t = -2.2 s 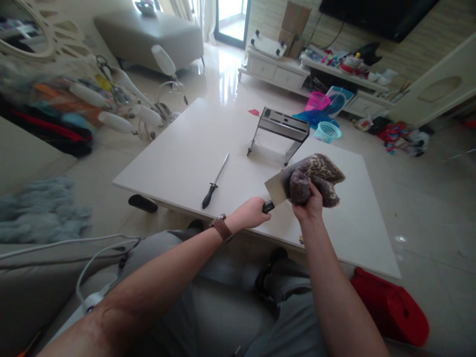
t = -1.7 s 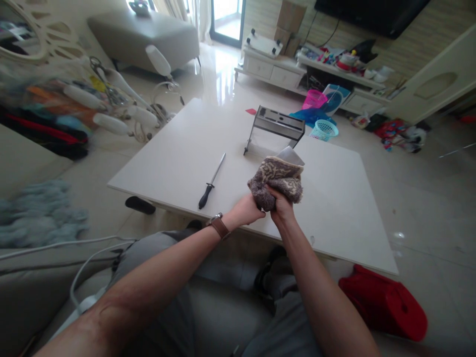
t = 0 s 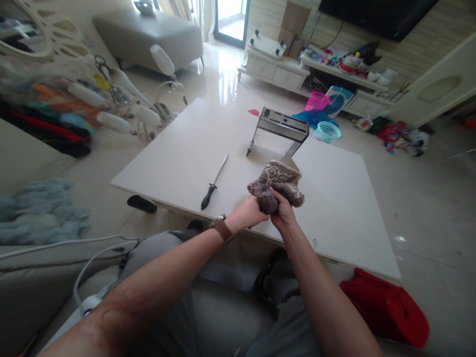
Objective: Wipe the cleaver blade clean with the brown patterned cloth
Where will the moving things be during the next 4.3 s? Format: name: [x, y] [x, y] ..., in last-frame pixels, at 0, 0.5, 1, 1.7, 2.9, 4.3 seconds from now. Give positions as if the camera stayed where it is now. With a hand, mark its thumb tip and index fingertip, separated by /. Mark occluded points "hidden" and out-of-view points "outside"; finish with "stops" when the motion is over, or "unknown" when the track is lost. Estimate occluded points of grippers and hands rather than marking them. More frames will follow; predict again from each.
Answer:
steel cleaver with black handle: [286, 164] [285, 163] [285, 164] [285, 164] [268, 189] [263, 195]
brown patterned cloth: [277, 184] [276, 184] [274, 186] [274, 186] [310, 183] [305, 184]
left hand: [266, 217]/[267, 211] [266, 217]/[267, 211] [265, 217]/[266, 210] [264, 218]/[265, 214] [248, 219]/[245, 217] [233, 218]/[232, 216]
right hand: [269, 188]/[270, 185] [268, 189]/[269, 185] [268, 189]/[268, 186] [267, 189]/[268, 187] [298, 187]/[300, 182] [296, 187]/[300, 182]

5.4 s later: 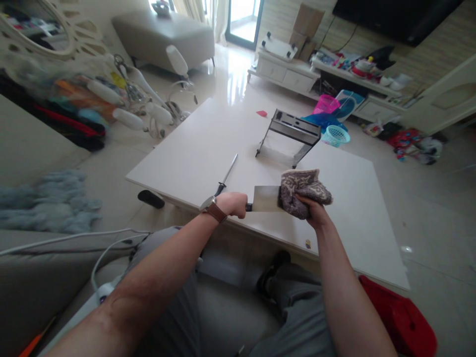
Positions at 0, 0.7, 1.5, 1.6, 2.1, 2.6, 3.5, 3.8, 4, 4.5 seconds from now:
steel cleaver with black handle: [267, 199] [272, 198] [270, 199] [271, 198] [267, 200] [273, 197] [276, 186] [302, 167] [281, 194] [287, 186]
brown patterned cloth: [303, 191] [313, 187] [309, 188] [314, 187] [304, 189] [317, 186] [305, 182] [290, 187] [310, 186] [287, 186]
left hand: [239, 218]/[238, 216] [245, 216]/[245, 211] [244, 216]/[244, 210] [245, 215]/[245, 210] [241, 215]/[241, 210] [247, 212]/[247, 209] [270, 211]/[267, 210] [272, 211]/[275, 208] [269, 216]/[271, 217] unknown
right hand: [294, 195]/[297, 191] [304, 188]/[307, 184] [300, 190]/[306, 187] [306, 187]/[312, 184] [296, 194]/[300, 189] [310, 185]/[313, 181] [298, 185]/[298, 182] [283, 189]/[283, 186] [302, 186]/[302, 184] [282, 188]/[283, 186]

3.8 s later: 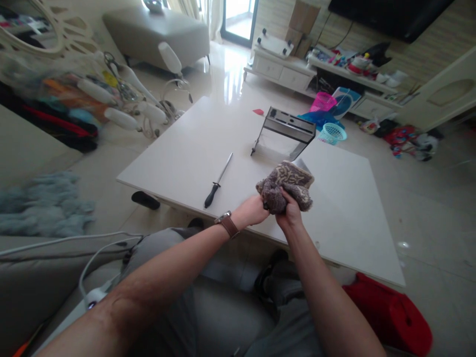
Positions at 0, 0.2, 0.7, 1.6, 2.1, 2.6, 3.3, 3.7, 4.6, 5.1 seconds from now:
steel cleaver with black handle: [297, 166] [276, 193] [282, 185] [294, 170] [277, 196] [260, 191] [268, 178] [265, 184] [273, 153] [290, 158]
brown patterned cloth: [286, 185] [306, 184] [282, 185] [280, 188] [310, 189] [282, 190] [293, 188] [287, 188] [311, 179] [302, 186]
right hand: [278, 188]/[279, 185] [297, 184]/[297, 182] [277, 187]/[278, 185] [274, 189]/[274, 187] [303, 186]/[301, 184] [275, 190]/[275, 189] [286, 186]/[286, 184] [280, 190]/[282, 187] [326, 179]/[311, 173] [314, 181]/[299, 175]

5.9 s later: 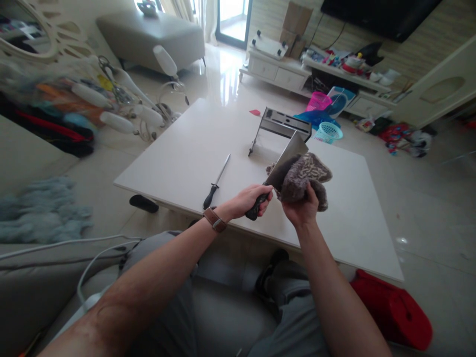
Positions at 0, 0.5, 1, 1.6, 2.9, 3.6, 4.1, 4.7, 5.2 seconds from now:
steel cleaver with black handle: [285, 164] [275, 161] [285, 160] [281, 173] [279, 168] [278, 168] [277, 168] [281, 177] [264, 147]
brown patterned cloth: [306, 178] [293, 181] [291, 183] [304, 181] [294, 182] [293, 181] [293, 182] [318, 182] [303, 177]
left hand: [273, 187]/[270, 200] [265, 183]/[263, 193] [269, 191]/[261, 202] [274, 193]/[266, 201] [272, 194]/[266, 201] [271, 194]/[266, 201] [270, 195]/[265, 201] [272, 193]/[264, 201] [263, 181]/[255, 185]
right hand: [303, 182]/[298, 177] [282, 185]/[284, 180] [282, 186]/[281, 182] [293, 182]/[293, 179] [283, 184]/[282, 182] [282, 184]/[281, 181] [281, 185]/[280, 182] [309, 181]/[308, 179] [313, 181]/[306, 174]

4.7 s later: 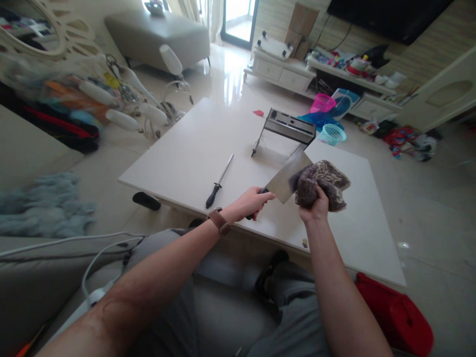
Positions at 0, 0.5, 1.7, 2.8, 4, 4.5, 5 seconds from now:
steel cleaver with black handle: [285, 178] [269, 148] [291, 166] [283, 210] [276, 151] [273, 155] [271, 155]
brown patterned cloth: [321, 184] [307, 179] [305, 184] [274, 183] [248, 163] [252, 165] [255, 167]
left hand: [276, 194]/[267, 202] [267, 181]/[259, 185] [280, 201]/[271, 206] [280, 193]/[279, 192] [249, 155]/[253, 154] unknown
right hand: [312, 183]/[311, 180] [316, 183]/[310, 176] [296, 186]/[295, 183] [280, 186]/[281, 182] [279, 187]/[277, 192] [280, 190]/[275, 192] [273, 192]/[270, 195]

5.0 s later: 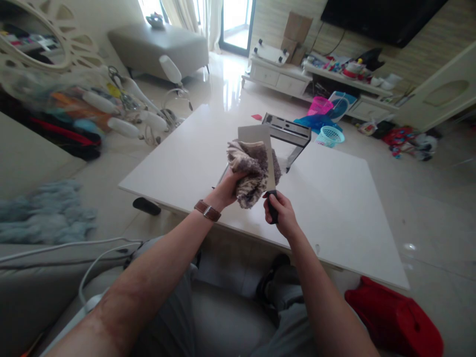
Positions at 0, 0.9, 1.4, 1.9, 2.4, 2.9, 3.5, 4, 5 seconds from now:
steel cleaver with black handle: [266, 159] [260, 165] [253, 145] [254, 147] [252, 146] [251, 146] [251, 147] [255, 185] [260, 194]
brown patterned cloth: [250, 171] [225, 156] [250, 174] [251, 175] [250, 176] [249, 176] [248, 176] [230, 162] [228, 167]
left hand: [253, 166]/[255, 162] [230, 152]/[231, 149] [256, 171]/[249, 164] [258, 172]/[250, 165] [256, 171]/[249, 166] [255, 172]/[248, 165] [255, 172]/[248, 166] [236, 159]/[229, 152] [237, 168]/[232, 159]
right hand: [269, 195]/[266, 199] [270, 194]/[267, 199] [260, 198]/[263, 201] [258, 203]/[264, 203] [257, 205]/[263, 203] [256, 204]/[262, 203] [255, 204]/[261, 202] [259, 203]/[265, 207] [278, 205]/[278, 207]

